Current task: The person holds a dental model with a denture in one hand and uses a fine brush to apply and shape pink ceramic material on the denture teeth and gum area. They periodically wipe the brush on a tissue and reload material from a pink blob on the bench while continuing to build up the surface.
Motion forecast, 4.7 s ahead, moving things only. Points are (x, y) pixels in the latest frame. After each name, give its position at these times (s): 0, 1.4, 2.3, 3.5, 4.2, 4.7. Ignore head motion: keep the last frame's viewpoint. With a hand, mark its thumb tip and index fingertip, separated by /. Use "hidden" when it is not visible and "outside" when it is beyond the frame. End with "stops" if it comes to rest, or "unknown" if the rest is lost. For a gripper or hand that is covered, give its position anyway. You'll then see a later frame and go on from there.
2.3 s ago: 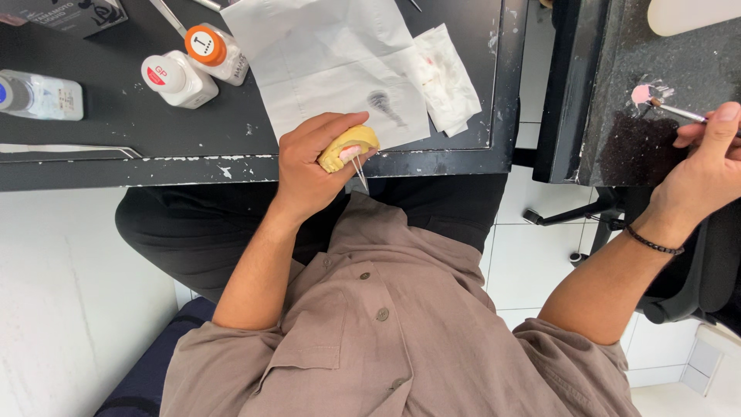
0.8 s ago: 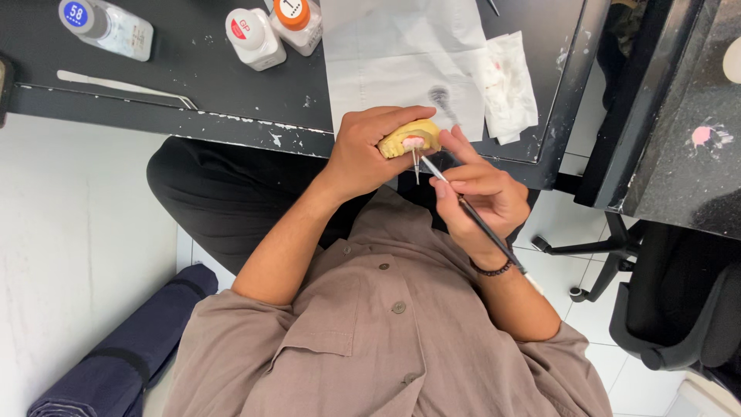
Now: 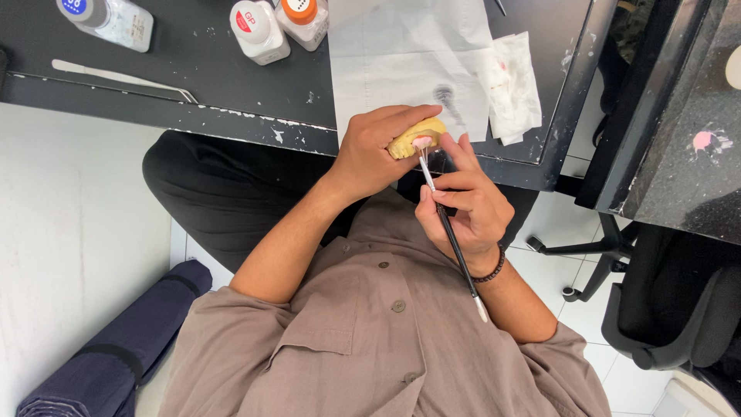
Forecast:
fine brush with black handle: (452, 235) (477, 224) (477, 235) (470, 234) (463, 236) (464, 239)
right hand: (424, 186)/(443, 193) (449, 182)/(460, 191) (438, 191)/(454, 199) (437, 189)/(452, 197) stops

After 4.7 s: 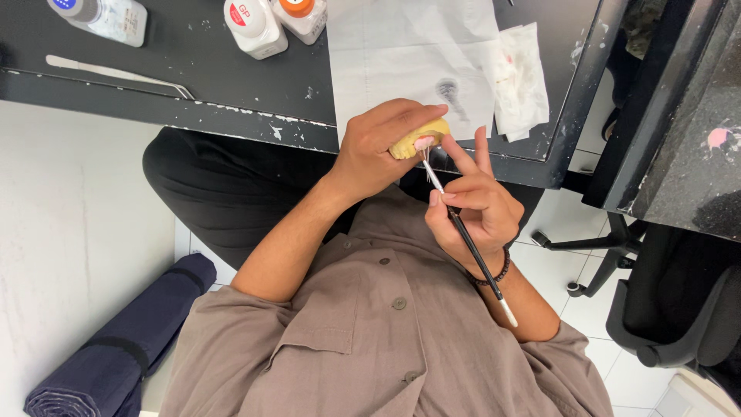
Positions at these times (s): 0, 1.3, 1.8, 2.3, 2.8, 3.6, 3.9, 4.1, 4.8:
yellow dental model with pink denture and metal pins: (419, 139) (411, 148) (402, 153) (402, 151) (404, 149) (417, 139) stops
fine brush with black handle: (468, 237) outside outside outside outside (494, 208) (492, 210) (492, 210) (489, 223)
left hand: (438, 141)/(443, 105) (426, 152)/(435, 116) (414, 156)/(426, 119) (417, 154)/(426, 119) (422, 154)/(428, 116) (424, 150)/(439, 105) (422, 151)/(440, 105) (422, 150)/(439, 105) (435, 137)/(440, 104)
right hand: (437, 189)/(452, 197) outside outside outside outside (450, 179)/(461, 178) stops

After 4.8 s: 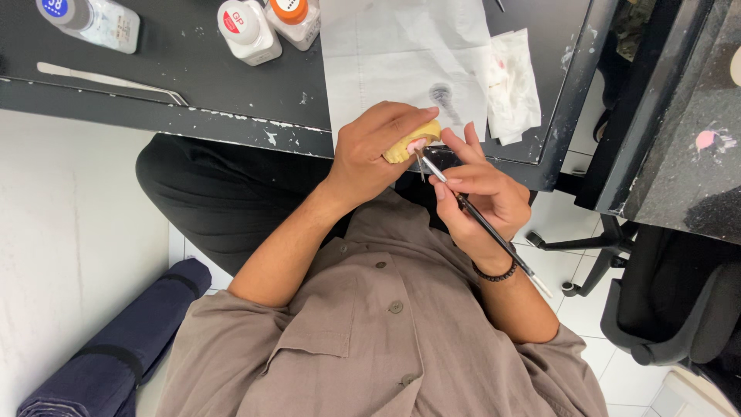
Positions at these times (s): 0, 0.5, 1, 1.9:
fine brush with black handle: (484, 224) (474, 229) (466, 233) (457, 236)
right hand: (440, 179)/(453, 181) (431, 183)/(445, 189) (424, 184)/(443, 193) (419, 183)/(438, 193)

